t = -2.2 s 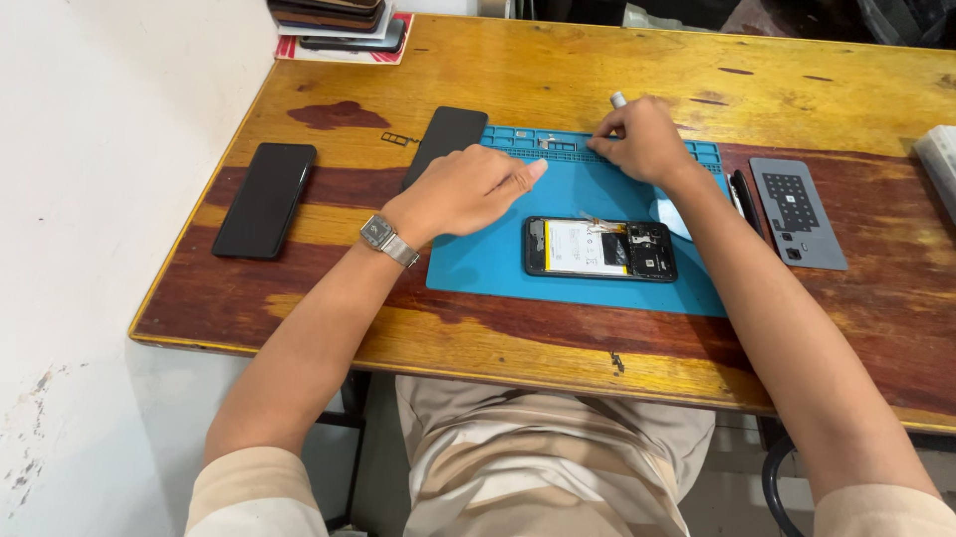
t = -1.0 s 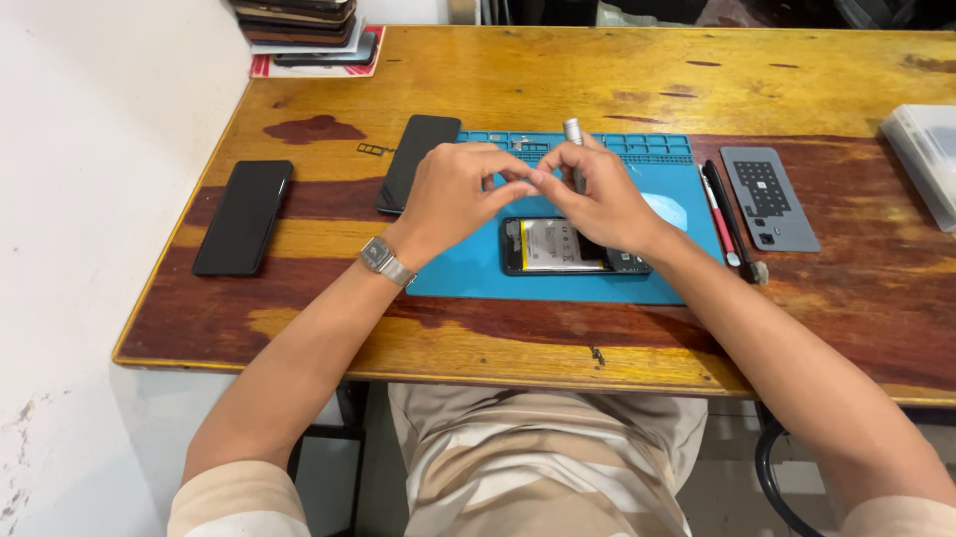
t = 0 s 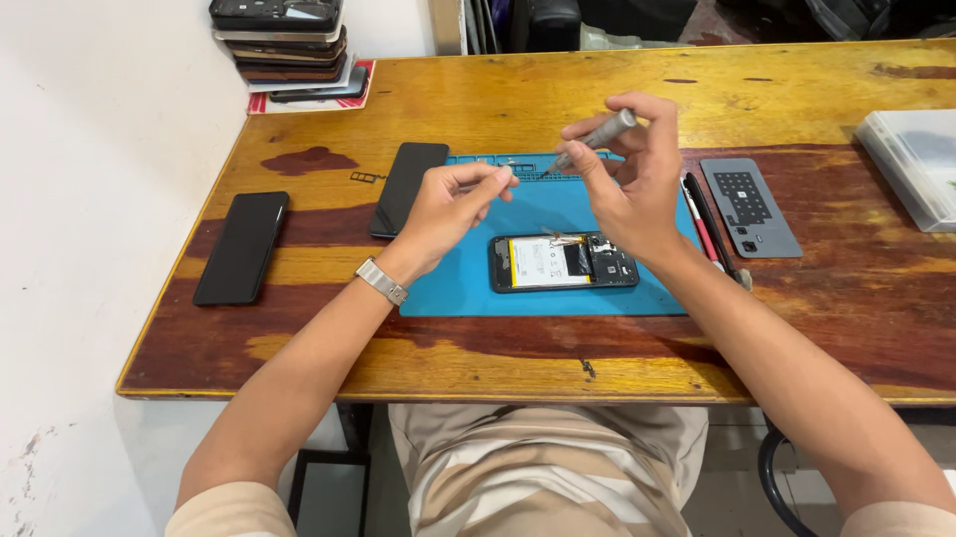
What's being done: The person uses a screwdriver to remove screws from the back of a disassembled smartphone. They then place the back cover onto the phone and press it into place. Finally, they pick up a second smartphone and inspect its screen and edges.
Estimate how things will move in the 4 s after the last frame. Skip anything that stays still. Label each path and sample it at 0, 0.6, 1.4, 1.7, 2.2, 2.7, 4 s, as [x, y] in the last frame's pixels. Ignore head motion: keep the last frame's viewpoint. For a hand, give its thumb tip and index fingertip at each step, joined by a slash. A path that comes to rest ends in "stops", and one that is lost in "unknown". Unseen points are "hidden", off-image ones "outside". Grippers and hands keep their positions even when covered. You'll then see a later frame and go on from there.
silver precision screwdriver: [592, 140] [596, 147] [591, 162] [587, 162] [585, 161] [581, 156] [516, 197]
left hand: [504, 175]/[515, 190] [515, 191]/[512, 189] [514, 199]/[511, 198] [516, 201]/[515, 199] [518, 201]/[515, 201] [524, 209]/[524, 204] [496, 186]/[493, 228]
right hand: [572, 146]/[612, 104] [574, 149]/[615, 115] [568, 167]/[624, 129] [564, 168]/[618, 129] [559, 173]/[620, 127] [560, 170]/[617, 126] [509, 209]/[530, 160]

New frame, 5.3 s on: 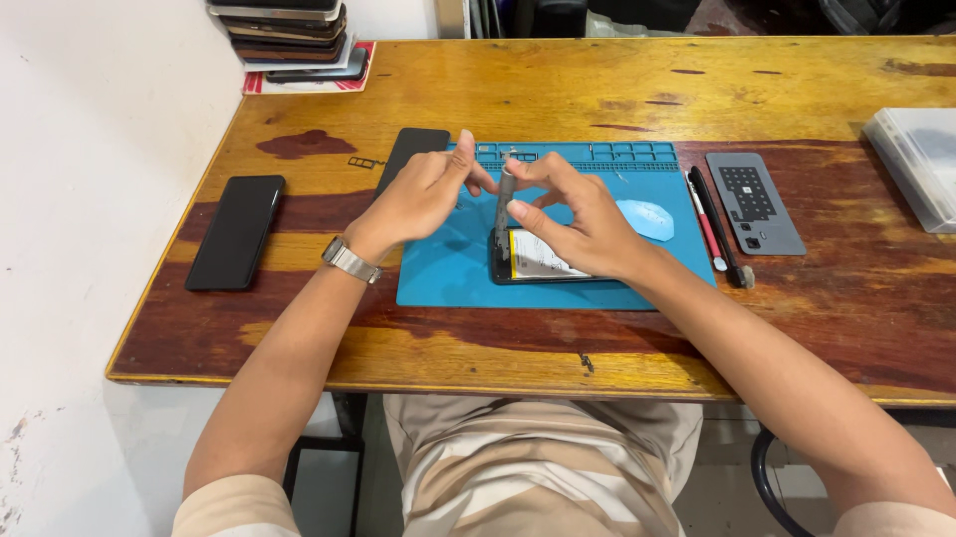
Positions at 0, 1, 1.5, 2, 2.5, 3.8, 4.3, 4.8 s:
silver precision screwdriver: [503, 201] [506, 196] [516, 196] [521, 195] [627, 149] [628, 183] stops
black smartphone under repair: [550, 260] [550, 260] [550, 260] [550, 260] [580, 253] [575, 264] [570, 264] [568, 268]
dark phone back cover: [754, 203] [754, 203] [754, 203] [754, 203] [754, 203] [747, 213] [759, 171] [561, 231]
left hand: [466, 138]/[488, 193] [475, 145]/[489, 194] [481, 150]/[485, 196] [478, 159]/[458, 187] [510, 305]/[517, 230] [543, 295]/[549, 245] [540, 291]/[546, 246] [523, 304]/[518, 159]
right hand: [513, 210]/[512, 176] [504, 214]/[516, 192] [502, 220]/[515, 187] [500, 222]/[509, 184] [611, 170]/[603, 130] [715, 199]/[766, 194] [758, 138]/[779, 136] [546, 277]/[577, 233]

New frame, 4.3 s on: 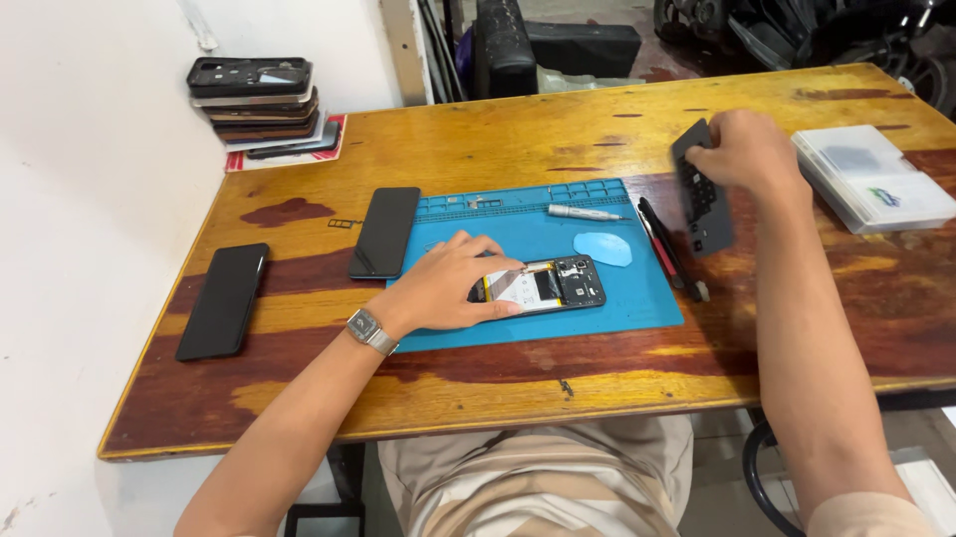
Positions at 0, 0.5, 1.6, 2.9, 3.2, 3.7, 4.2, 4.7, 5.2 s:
dark phone back cover: [702, 188] [526, 257] [528, 277] [519, 244] [519, 244] [518, 244] [521, 247] [530, 270] [531, 276]
left hand: [516, 315]/[518, 273] [500, 328]/[483, 196] [484, 320]/[476, 257] [490, 273]/[463, 255] [489, 275]/[464, 255] [489, 273]/[464, 253] [492, 277]/[469, 254] [487, 313]/[478, 258] [488, 320]/[480, 260]
right hand: [697, 158]/[715, 155] [520, 301]/[544, 257] [603, 305]/[574, 244] [615, 273]/[592, 260] [613, 271]/[592, 260] [608, 273]/[588, 263] [604, 277]/[592, 265] [605, 279]/[602, 238] [599, 304]/[580, 245]

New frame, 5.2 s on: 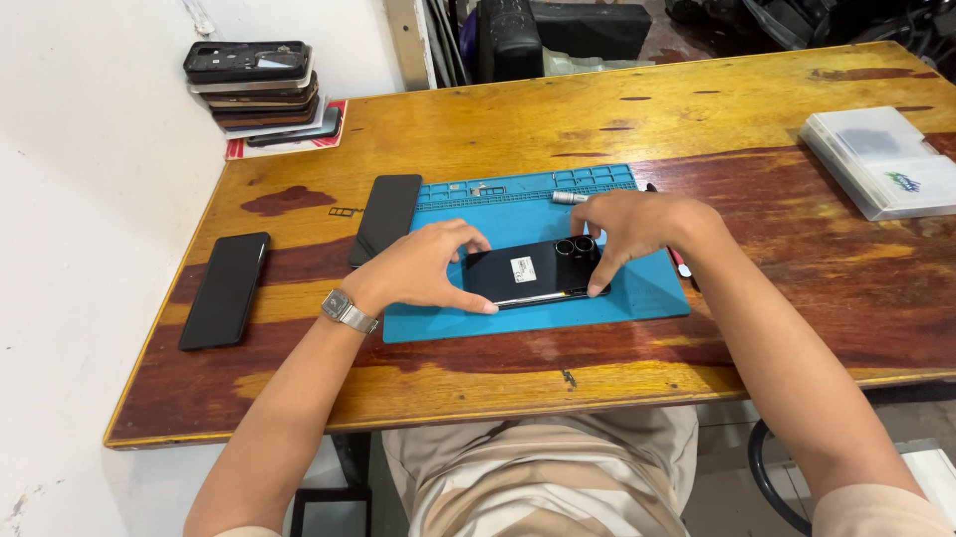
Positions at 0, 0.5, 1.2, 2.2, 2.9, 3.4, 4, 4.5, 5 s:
black smartphone under repair: [535, 288] [531, 279] [535, 275] [539, 279] [498, 225] [500, 213] [530, 236] [522, 275] [495, 247]
dark phone back cover: [532, 270] [532, 274] [538, 272] [542, 277] [503, 229] [507, 217] [534, 236] [533, 274] [501, 246]
left hand: [489, 315]/[481, 254] [491, 321]/[487, 250] [501, 320]/[509, 258] [514, 311]/[489, 250] [489, 236]/[484, 218] [486, 221]/[478, 208] [513, 251]/[498, 250] [509, 323]/[558, 293] [481, 300]/[532, 257]
right hand: [602, 298]/[583, 237] [601, 302]/[587, 242] [571, 290]/[571, 237] [569, 299]/[573, 249] [520, 244]/[537, 220] [523, 223]/[548, 202] [565, 138]/[586, 175] [541, 190]/[560, 211] [544, 176]/[545, 195]

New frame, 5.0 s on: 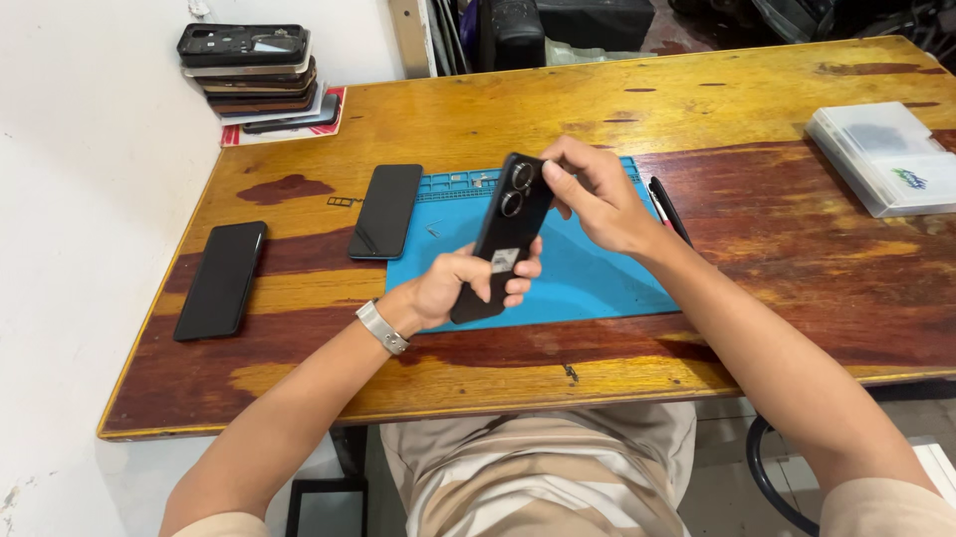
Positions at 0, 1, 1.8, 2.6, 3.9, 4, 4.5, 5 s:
black smartphone under repair: [503, 239] [504, 243] [495, 256] [503, 252] [436, 195] [435, 194] [441, 198] [460, 196]
dark phone back cover: [505, 239] [504, 243] [495, 256] [503, 252] [436, 195] [435, 194] [441, 198] [460, 196]
left hand: [483, 293]/[536, 250] [514, 263]/[545, 250] [491, 273]/[539, 285] [494, 280]/[548, 271] [445, 215]/[478, 173] [444, 209]/[475, 169] [463, 205]/[471, 168] [475, 204]/[482, 179]
right hand: [550, 168]/[551, 187] [543, 174]/[527, 175] [538, 188]/[529, 190] [526, 199]/[527, 198] [493, 216]/[500, 265] [494, 213]/[503, 264] [471, 285]/[475, 182] [488, 258]/[486, 217]

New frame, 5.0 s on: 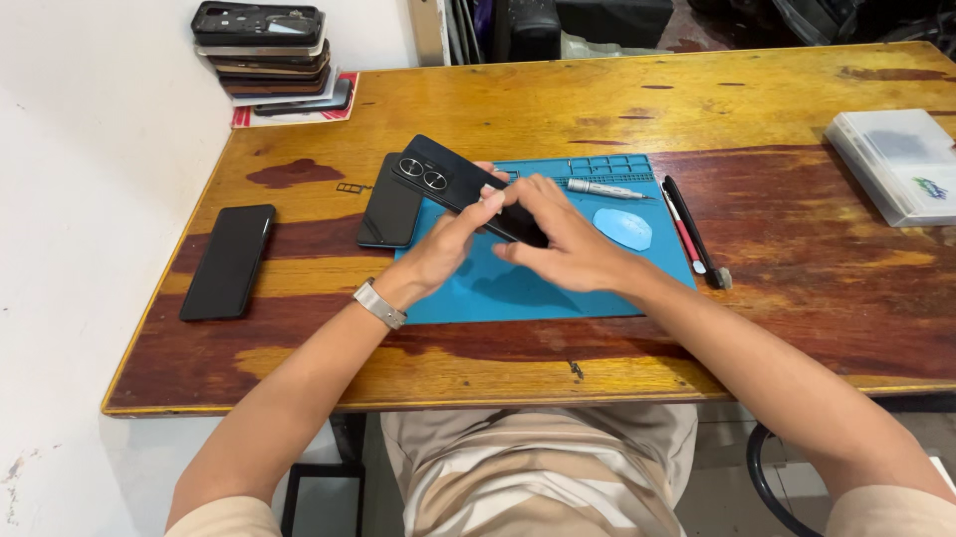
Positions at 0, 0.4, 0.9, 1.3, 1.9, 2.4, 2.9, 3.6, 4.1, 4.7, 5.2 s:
black smartphone under repair: [472, 191] [613, 105] [661, 143] [595, 160] stops
dark phone back cover: [472, 191] [613, 105] [661, 143] [595, 159] stops
blue-edged smartphone: [390, 206] [390, 206] [390, 206] [390, 206] [407, 186] [402, 196] [421, 193] [498, 201] [492, 201] stops
left hand: [487, 200]/[494, 174] [503, 218]/[478, 165] [499, 230]/[483, 196] [497, 226]/[485, 201] [399, 197]/[390, 178] [432, 233]/[370, 196] [432, 179]/[419, 207] [498, 200]/[508, 200] [514, 223]/[501, 201] [506, 205]/[490, 176] [510, 201]/[491, 168]
right hand: [499, 254]/[498, 213] [625, 166]/[623, 113] [684, 180]/[669, 142] [637, 194]/[609, 158] [635, 192]/[596, 162] [636, 189]/[593, 162] [618, 183]/[608, 122] [519, 247]/[497, 200] [520, 234]/[508, 208] [531, 232]/[523, 225] [530, 219]/[519, 224]

